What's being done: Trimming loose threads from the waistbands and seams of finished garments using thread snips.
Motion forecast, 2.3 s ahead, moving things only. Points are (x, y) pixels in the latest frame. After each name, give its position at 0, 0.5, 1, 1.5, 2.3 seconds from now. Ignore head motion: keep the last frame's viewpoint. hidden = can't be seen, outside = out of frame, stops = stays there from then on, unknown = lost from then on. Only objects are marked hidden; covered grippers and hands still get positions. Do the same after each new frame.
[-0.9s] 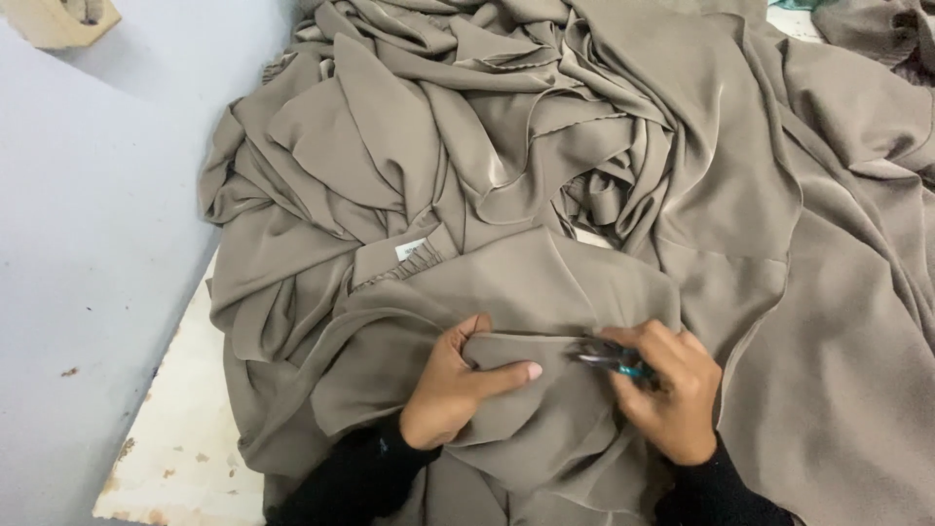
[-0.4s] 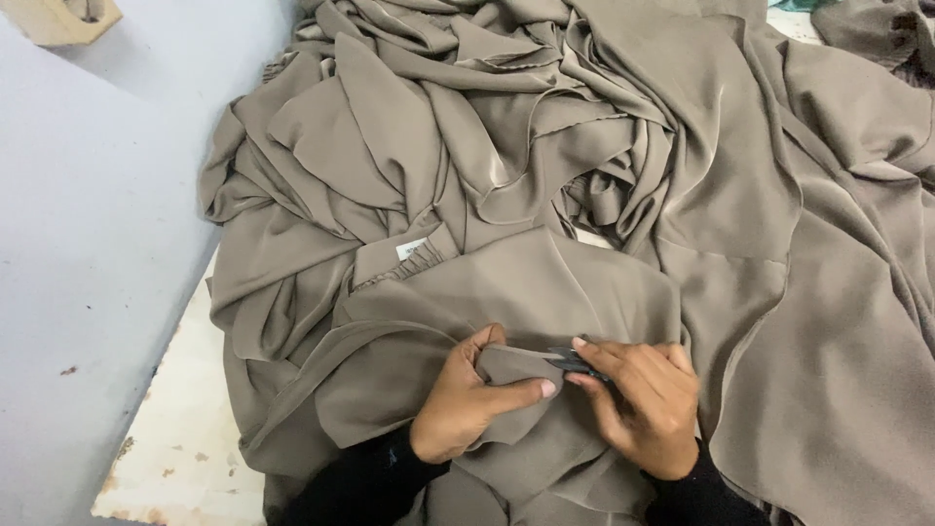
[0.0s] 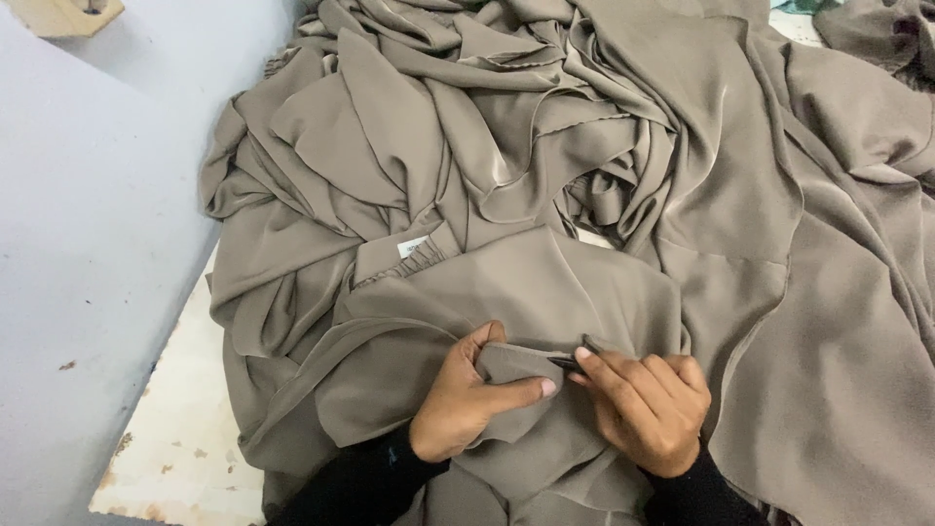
thread snips with teal handle: (579, 365) (572, 367) (576, 370) (608, 362) (566, 368)

